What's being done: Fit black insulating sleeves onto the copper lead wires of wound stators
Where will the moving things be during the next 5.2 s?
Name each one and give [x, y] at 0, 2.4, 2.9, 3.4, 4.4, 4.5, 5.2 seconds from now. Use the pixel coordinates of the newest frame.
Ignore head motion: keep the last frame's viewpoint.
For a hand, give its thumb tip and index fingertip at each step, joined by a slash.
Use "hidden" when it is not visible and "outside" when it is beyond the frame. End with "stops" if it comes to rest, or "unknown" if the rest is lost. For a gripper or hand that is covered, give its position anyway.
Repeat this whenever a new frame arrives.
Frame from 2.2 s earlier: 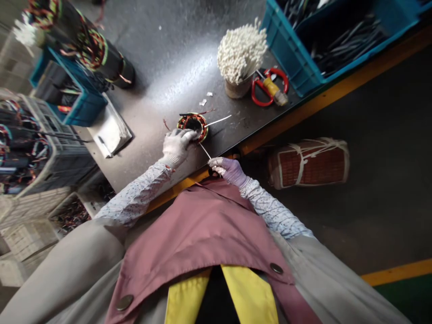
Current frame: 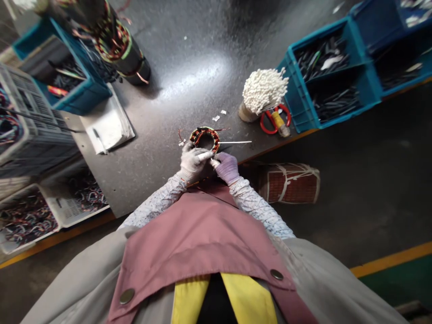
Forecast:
thin white stick: [236, 142] [225, 142] [221, 123] [213, 107] [217, 112] [215, 114] [215, 105]
thin white stick: [213, 159] [207, 172] [218, 161] [228, 140] [229, 145] [228, 147] [231, 137]
thin white stick: hidden [274, 101] [298, 88] [273, 136] [305, 87] [308, 90] [224, 184]
left hand: [209, 157]/[213, 157] [188, 158]/[197, 153] [198, 161]/[203, 156] [205, 158]/[207, 149] [203, 159]/[210, 152] [204, 158]/[210, 151] [206, 156]/[209, 148]
right hand: [209, 162]/[209, 165] [282, 95]/[280, 94] [332, 78]/[329, 69] [312, 145]/[304, 145] [325, 72]/[318, 69] [356, 77]/[346, 72] [231, 185]/[225, 182]

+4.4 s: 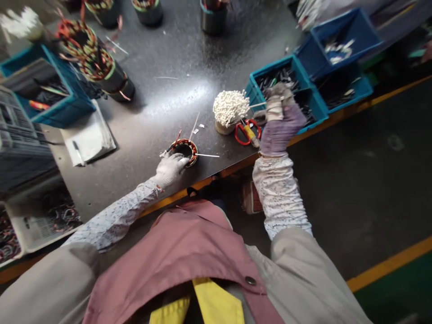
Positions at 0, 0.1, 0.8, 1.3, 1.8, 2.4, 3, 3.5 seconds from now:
thin white stick: [258, 105] [258, 107] [200, 193] [194, 177] [189, 165] [194, 170] stops
left hand: [183, 169]/[190, 162] [184, 169]/[190, 162] [186, 166]/[189, 159] [186, 166]/[190, 160] [184, 167]/[185, 150] [191, 165]/[194, 164] stops
right hand: [269, 94]/[264, 92] [288, 98]/[280, 94] [207, 193]/[202, 191] [199, 196]/[194, 195] [192, 174]/[188, 174] stops

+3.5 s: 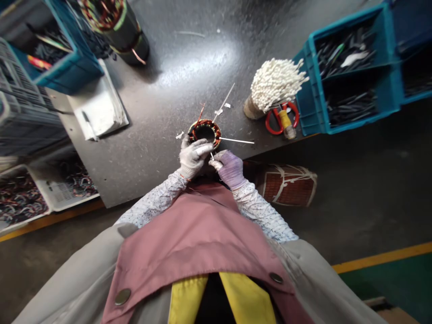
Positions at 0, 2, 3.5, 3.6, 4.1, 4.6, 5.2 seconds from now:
thin white stick: [225, 102] [227, 114] [227, 111] [227, 111] [227, 110] [227, 110] [230, 112]
thin white stick: [238, 140] hidden [237, 148] [238, 148] [236, 148] [236, 149] [244, 131]
thin white stick: [212, 157] hidden [222, 166] [222, 167] [221, 154] [239, 90] [239, 90]
red-handled scissors: [281, 118] hidden [272, 134] [266, 165] [228, 170] [232, 167] [231, 156]
left hand: [209, 150]/[213, 150] [206, 155]/[212, 153] [208, 157]/[209, 154] [208, 157]/[209, 154] [207, 157]/[208, 154] [207, 157]/[208, 155] [202, 159]/[204, 158]

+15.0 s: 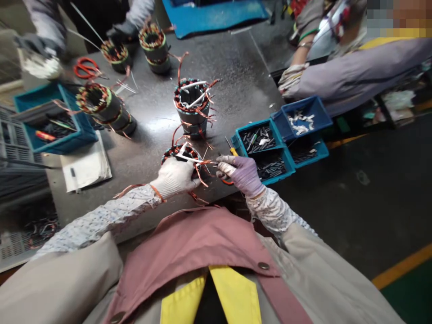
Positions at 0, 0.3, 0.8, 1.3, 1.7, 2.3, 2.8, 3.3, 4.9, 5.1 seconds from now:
black insulating sleeve: hidden hidden hidden hidden [235, 150] [210, 162] [216, 162] [212, 165] [203, 167] [202, 169]
left hand: [200, 177]/[190, 170] [198, 176]/[191, 170] [193, 179]/[182, 170] [195, 179]/[185, 169] [195, 178]/[186, 167] [200, 176]/[191, 168] stops
right hand: [211, 163]/[212, 161] [207, 162]/[206, 162] [261, 168]/[262, 163] [240, 146]/[240, 144] [237, 147]/[233, 147] [211, 160]/[212, 161] [215, 163]/[216, 161] [209, 166]/[205, 158] [207, 161]/[208, 164] [206, 164]/[206, 163]

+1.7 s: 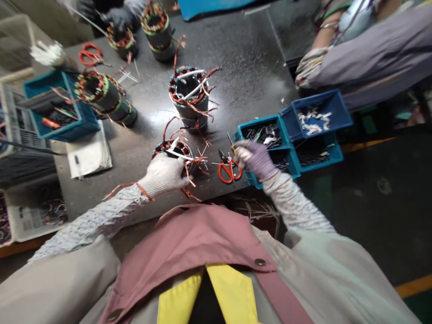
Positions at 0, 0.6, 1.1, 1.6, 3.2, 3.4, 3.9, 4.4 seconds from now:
black insulating sleeve: [234, 148] [203, 160] [209, 160] [206, 163] [198, 164] [197, 166] [198, 170] [197, 171]
right hand: [235, 145]/[232, 144] [203, 158]/[206, 159] [206, 162]/[210, 160] [202, 163]/[200, 155] [202, 158]/[204, 161] [203, 161]/[203, 160] [203, 161]/[204, 160] [203, 165]/[198, 166]

